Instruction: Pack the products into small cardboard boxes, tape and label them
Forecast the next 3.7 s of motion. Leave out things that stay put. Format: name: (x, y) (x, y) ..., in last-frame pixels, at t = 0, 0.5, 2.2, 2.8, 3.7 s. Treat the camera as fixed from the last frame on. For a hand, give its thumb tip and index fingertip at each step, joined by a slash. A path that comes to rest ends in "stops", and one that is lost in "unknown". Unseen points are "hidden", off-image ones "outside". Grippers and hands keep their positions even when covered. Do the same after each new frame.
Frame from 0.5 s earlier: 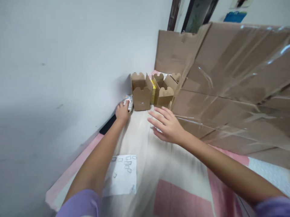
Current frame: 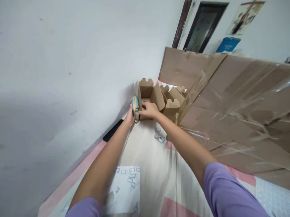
small cardboard box with tabbed flaps: (149, 101) (158, 153) outside outside outside
printed product packet: (135, 108) hidden hidden outside hidden
right hand: (139, 111)/(141, 108) outside outside outside outside

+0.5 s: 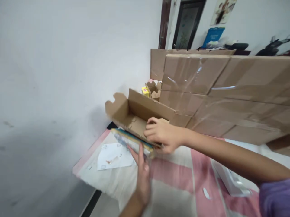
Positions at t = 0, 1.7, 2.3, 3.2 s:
small cardboard box with tabbed flaps: (138, 121) (197, 171) (197, 172) (190, 168)
right hand: (154, 150)/(157, 146) (236, 198)/(239, 195) (236, 198)/(262, 187) (213, 180)/(221, 152)

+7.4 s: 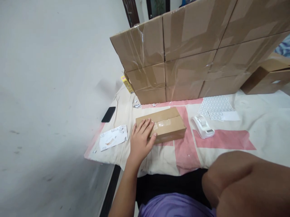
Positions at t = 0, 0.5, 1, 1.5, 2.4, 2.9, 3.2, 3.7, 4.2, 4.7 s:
small cardboard box with tabbed flaps: (161, 125) (160, 125) (159, 126) (156, 112) (152, 110) stops
left hand: (153, 133)/(153, 123) (154, 133)/(153, 123) (156, 136)/(153, 121) (153, 118)/(153, 107) (211, 141)/(210, 120) (210, 136)/(207, 116) (214, 134)/(207, 115) (214, 134)/(207, 115) (211, 135)/(206, 115) (212, 135)/(206, 115)

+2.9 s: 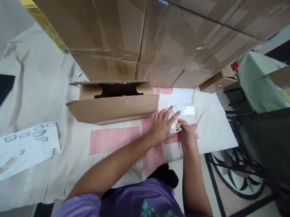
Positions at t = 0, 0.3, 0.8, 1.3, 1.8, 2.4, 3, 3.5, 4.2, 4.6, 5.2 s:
right hand: (182, 122)/(178, 125) (184, 121)/(181, 126) (180, 129)/(179, 135) (181, 130)/(179, 136) (179, 129)/(179, 134) (178, 131)/(184, 140) (178, 133)/(185, 137) (178, 134)/(184, 138) stops

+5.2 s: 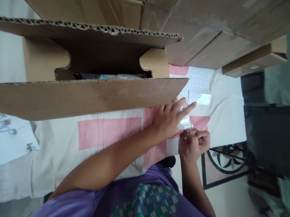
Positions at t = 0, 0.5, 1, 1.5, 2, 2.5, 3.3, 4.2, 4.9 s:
right hand: (189, 132)/(196, 139) (187, 131)/(194, 137) (187, 133)/(195, 138) (187, 132)/(196, 138) (187, 131)/(196, 138) (187, 132)/(196, 138) (187, 131)/(196, 138) (194, 133)/(196, 137) (198, 137)/(197, 139)

